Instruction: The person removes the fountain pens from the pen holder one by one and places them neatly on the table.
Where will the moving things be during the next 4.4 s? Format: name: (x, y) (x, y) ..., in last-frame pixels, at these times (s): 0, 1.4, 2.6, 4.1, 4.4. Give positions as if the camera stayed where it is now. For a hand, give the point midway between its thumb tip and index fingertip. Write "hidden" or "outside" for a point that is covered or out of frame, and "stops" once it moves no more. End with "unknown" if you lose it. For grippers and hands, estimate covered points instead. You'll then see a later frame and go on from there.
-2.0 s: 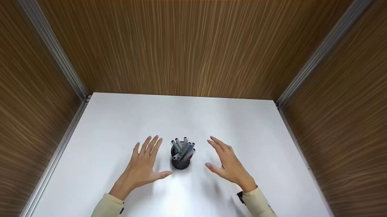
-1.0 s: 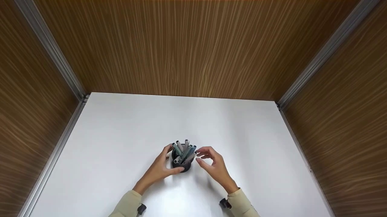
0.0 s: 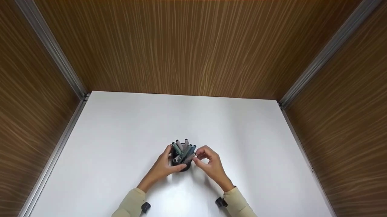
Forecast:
pinkish-gray fountain pen: (189, 159) (195, 152) (203, 151) stops
right hand: (197, 155) (210, 146) (216, 135) (209, 138) (209, 139)

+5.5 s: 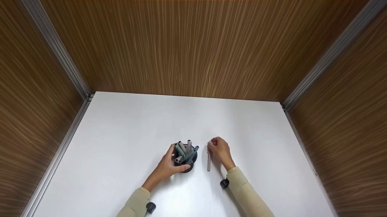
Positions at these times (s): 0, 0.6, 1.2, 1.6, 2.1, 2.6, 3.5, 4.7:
blue fountain pen: (193, 153) (193, 153) (193, 153) (193, 153) (193, 154) (198, 151) (213, 141) (220, 151)
right hand: (213, 141) (208, 139) (201, 145) (198, 149) (201, 149) (209, 142) (227, 134) (225, 135)

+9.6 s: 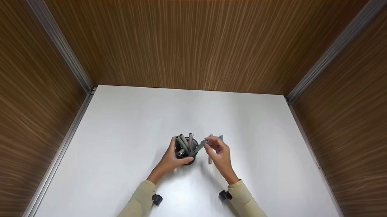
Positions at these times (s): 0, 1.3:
green fountain pen: (198, 148) (217, 139)
right hand: (208, 141) (228, 126)

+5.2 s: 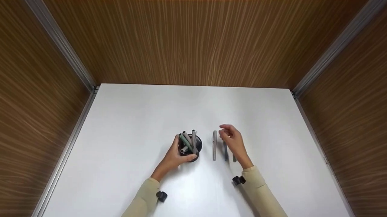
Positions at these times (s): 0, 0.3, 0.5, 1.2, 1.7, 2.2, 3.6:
right hand: (223, 127) (211, 129) (206, 131) (198, 132) (197, 134) (200, 132) (205, 130)

